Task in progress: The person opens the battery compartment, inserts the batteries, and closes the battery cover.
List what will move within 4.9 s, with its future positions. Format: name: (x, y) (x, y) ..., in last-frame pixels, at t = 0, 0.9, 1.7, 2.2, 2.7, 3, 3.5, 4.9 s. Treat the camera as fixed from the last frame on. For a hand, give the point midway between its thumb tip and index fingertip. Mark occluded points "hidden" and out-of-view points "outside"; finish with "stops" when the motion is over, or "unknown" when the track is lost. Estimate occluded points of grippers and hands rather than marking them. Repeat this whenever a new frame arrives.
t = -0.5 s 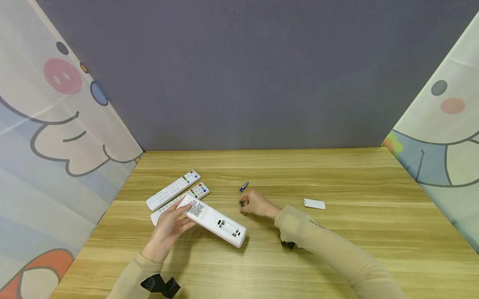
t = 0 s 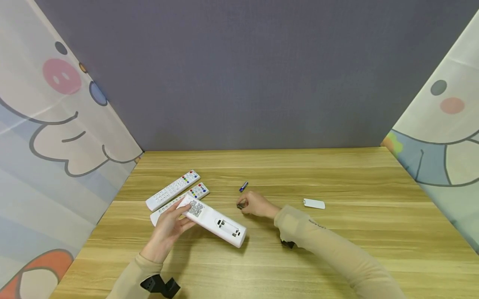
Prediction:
white remote control: (213, 220) (214, 219) (217, 219) (219, 217) (221, 216) stops
black and gold battery: (242, 204) (240, 201) (237, 210) (237, 219) (238, 223) stops
left hand: (183, 205) (183, 204) (187, 203) (189, 202) (191, 201) stops
right hand: (240, 212) (239, 205) (238, 207) (233, 214) (232, 219) (232, 220) (231, 225) (234, 235)

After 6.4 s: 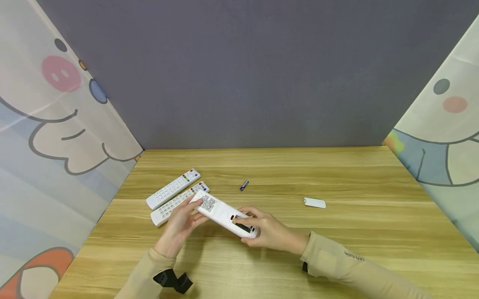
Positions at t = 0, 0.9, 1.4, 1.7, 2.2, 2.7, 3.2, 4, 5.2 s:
right hand: (237, 236) (242, 212) (245, 196) (244, 191) (244, 186) (243, 189) (245, 192) stops

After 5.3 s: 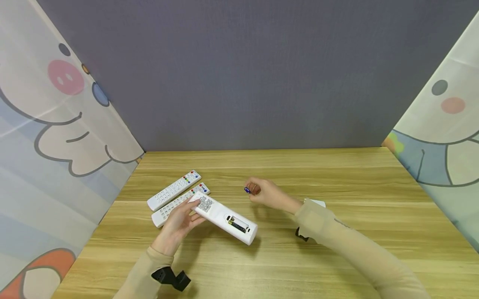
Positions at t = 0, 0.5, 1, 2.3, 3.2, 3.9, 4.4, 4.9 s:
black and gold battery: (237, 226) (238, 224) (239, 222) (239, 220) (241, 221) (244, 222) (246, 223) (247, 224)
blue battery: (248, 190) (250, 194) (248, 203) (243, 215) (244, 217) (246, 218) (248, 220) (250, 220)
right hand: (247, 196) (248, 198) (250, 207) (248, 223) (250, 219) (251, 220) (253, 221) (256, 223)

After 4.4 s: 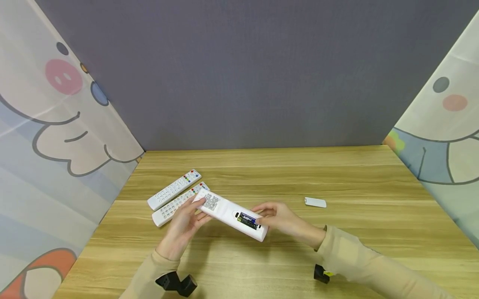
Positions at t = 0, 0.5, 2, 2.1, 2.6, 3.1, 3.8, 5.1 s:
white battery cover: (316, 202) (316, 202) (316, 202) (316, 202) (313, 201) (313, 201) (313, 200) (294, 203)
right hand: (254, 221) (257, 222) (311, 207) (312, 207) (313, 206) (312, 204) (312, 205) (292, 204)

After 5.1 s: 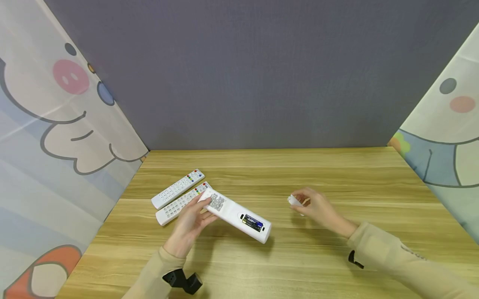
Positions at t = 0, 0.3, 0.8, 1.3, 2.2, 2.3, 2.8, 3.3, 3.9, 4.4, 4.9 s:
white battery cover: (296, 203) (287, 205) (277, 208) (269, 208) (264, 211) (264, 211) (264, 214) (262, 216) (261, 219) stops
right hand: (294, 205) (286, 206) (276, 209) (267, 212) (261, 216) (261, 217) (260, 220) (257, 222) (255, 224) (256, 231) (257, 233)

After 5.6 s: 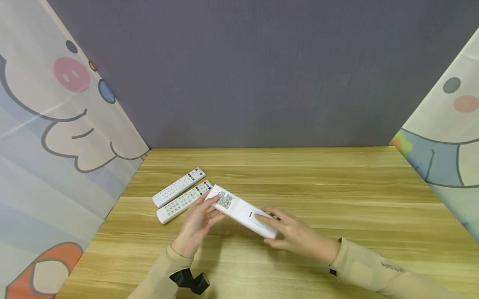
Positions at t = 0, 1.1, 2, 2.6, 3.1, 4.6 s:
white remote control: (243, 213) (241, 206) (240, 204) (226, 199) (219, 196) (212, 209)
left hand: (212, 196) (220, 190) (227, 185) (223, 181) (222, 184) (224, 201)
right hand: (260, 233) (260, 229) (258, 231) (281, 226) (301, 218) (322, 206)

